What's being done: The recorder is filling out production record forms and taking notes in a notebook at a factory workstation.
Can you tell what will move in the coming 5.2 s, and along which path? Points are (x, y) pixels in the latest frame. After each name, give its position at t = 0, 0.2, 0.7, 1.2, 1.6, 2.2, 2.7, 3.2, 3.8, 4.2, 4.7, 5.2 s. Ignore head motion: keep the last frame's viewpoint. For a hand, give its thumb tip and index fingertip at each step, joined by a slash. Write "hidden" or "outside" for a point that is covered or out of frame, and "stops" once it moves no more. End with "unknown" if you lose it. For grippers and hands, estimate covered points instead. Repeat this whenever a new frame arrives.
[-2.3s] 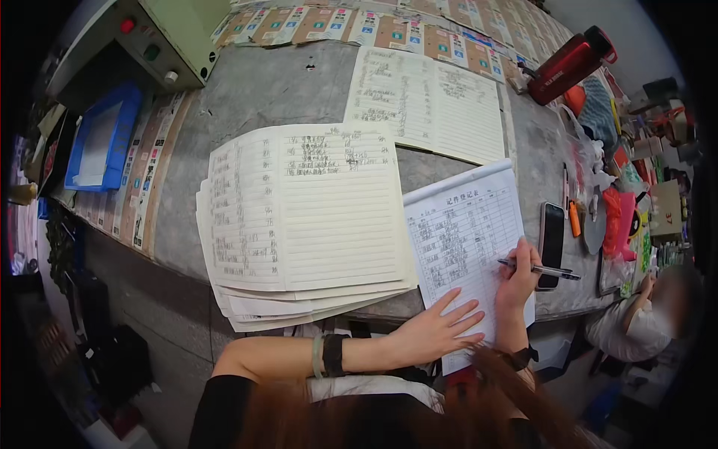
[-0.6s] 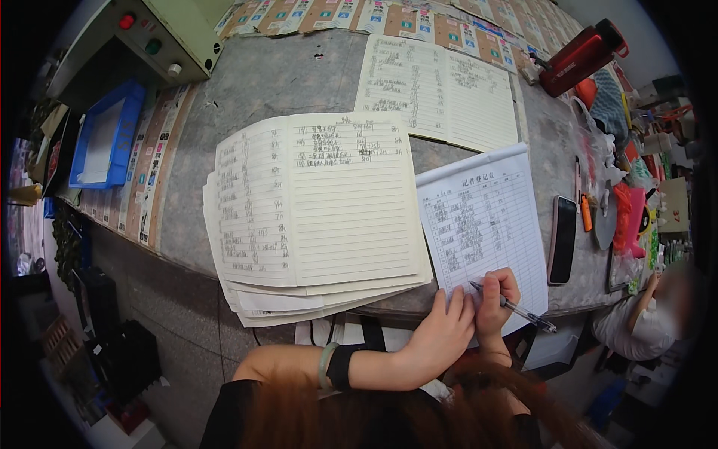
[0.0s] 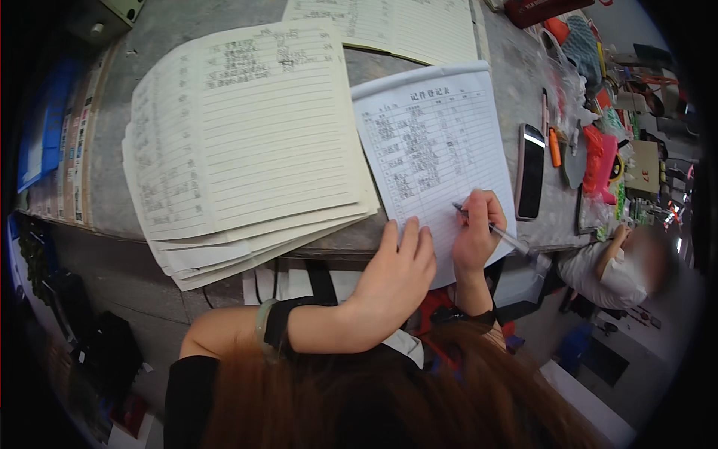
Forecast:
clear pen with black grip: (500, 233) (486, 221) (485, 211) (490, 210) (493, 213) (492, 215) (490, 214) (488, 214) (488, 211) stops
left hand: (414, 276)/(426, 249) (410, 274)/(422, 246) (415, 265)/(433, 234) (417, 267)/(434, 235) (423, 268)/(442, 234) (434, 267)/(444, 234) (431, 263)/(443, 233) (419, 263)/(438, 233) stops
right hand: (468, 198)/(467, 202) (446, 182)/(454, 203) (439, 176)/(447, 200) (448, 171)/(453, 194) (455, 178)/(457, 197) (459, 189)/(458, 194) (449, 176)/(458, 199) (447, 175)/(451, 200) (448, 175)/(452, 200) (450, 172)/(454, 197) stops

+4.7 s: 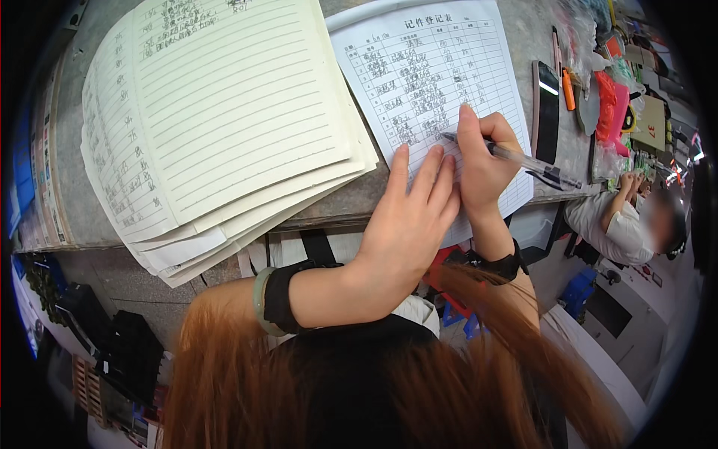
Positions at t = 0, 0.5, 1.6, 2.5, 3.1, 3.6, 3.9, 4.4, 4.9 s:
clear pen with black grip: (513, 157) (515, 157) (518, 154) (516, 149) (519, 150) (520, 150) (524, 149) stops
right hand: (462, 111)/(468, 141) (467, 111)/(473, 144) (470, 108)/(475, 140) (472, 106)/(475, 137) (475, 105)/(479, 137) (477, 103)/(478, 135) (481, 105)/(482, 136) stops

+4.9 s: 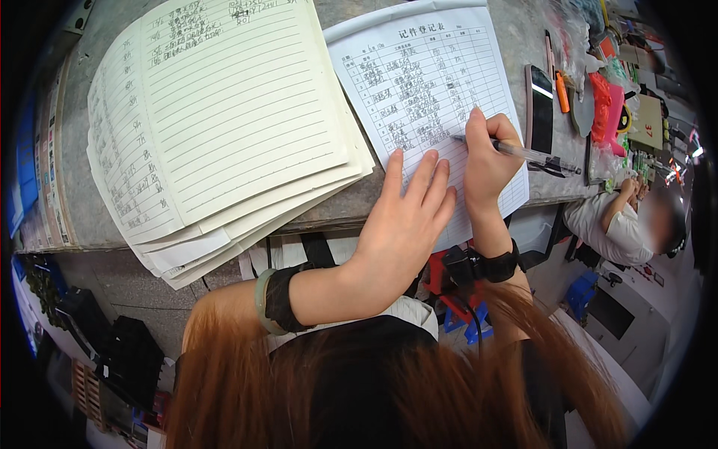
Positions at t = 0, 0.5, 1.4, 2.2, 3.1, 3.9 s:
right hand: (473, 111)/(477, 141) (473, 111)/(478, 143) (489, 121)/(488, 101) (488, 108)/(491, 134) (485, 104)/(489, 133) (489, 101)/(490, 129)

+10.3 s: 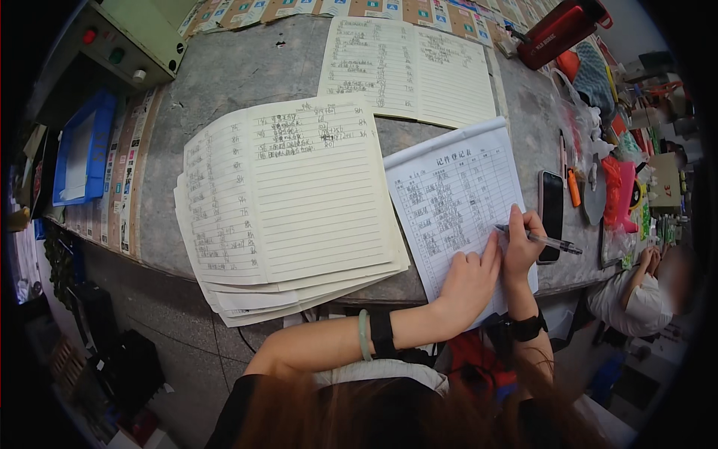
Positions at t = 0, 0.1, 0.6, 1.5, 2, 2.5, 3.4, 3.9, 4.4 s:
clear pen with black grip: (540, 238) (539, 237) (542, 237) (548, 238) (579, 267) (598, 280) (525, 163) (614, 265) (612, 232)
white production record form pad: (462, 219) (462, 219) (462, 219) (462, 225) (460, 227) (475, 238) (468, 242) (523, 241) (504, 249)
left hand: (483, 287)/(494, 246) (483, 286)/(494, 246) (482, 286)/(492, 245) (476, 307)/(491, 282) (488, 321)/(491, 313) (484, 321)/(489, 314) outside (425, 1)/outside (472, 289)/(478, 283)

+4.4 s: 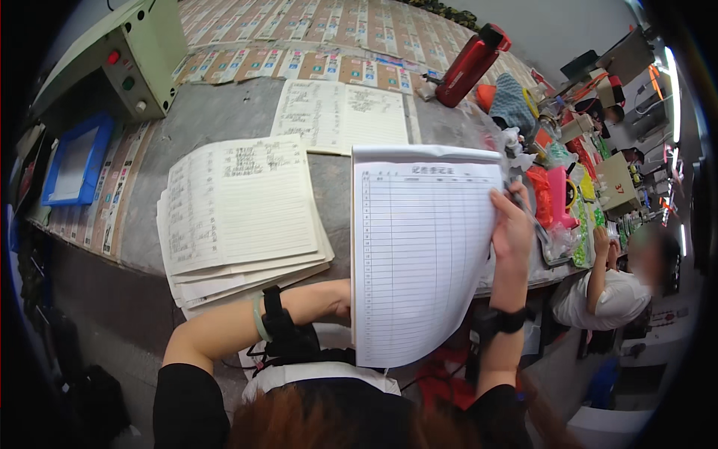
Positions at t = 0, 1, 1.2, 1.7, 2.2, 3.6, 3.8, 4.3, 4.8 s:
clear pen with black grip: (527, 211) (457, 193) (457, 193) (402, 191) (395, 195) (384, 193) (370, 195) (385, 221) (387, 223)
white production record form pad: (424, 247) (400, 244) (401, 243) (401, 243) (401, 243) (390, 243) (385, 240) (385, 234) (385, 234)
left hand: (400, 285)/(409, 284) (381, 309)/(399, 288) (392, 288)/(394, 259) (360, 245)/(353, 215) (358, 243)/(352, 217) (355, 283)/(357, 257) (354, 279)/(356, 252) (348, 263)/(352, 240) (352, 272)/(349, 243)
right hand: (497, 193)/(514, 187) (430, 184)/(442, 181) (433, 170)/(440, 169) (365, 176)/(366, 189) (365, 180)/(371, 197) (352, 169)/(358, 163) (346, 165)/(351, 159) (350, 204)/(353, 210) (351, 205)/(360, 223)

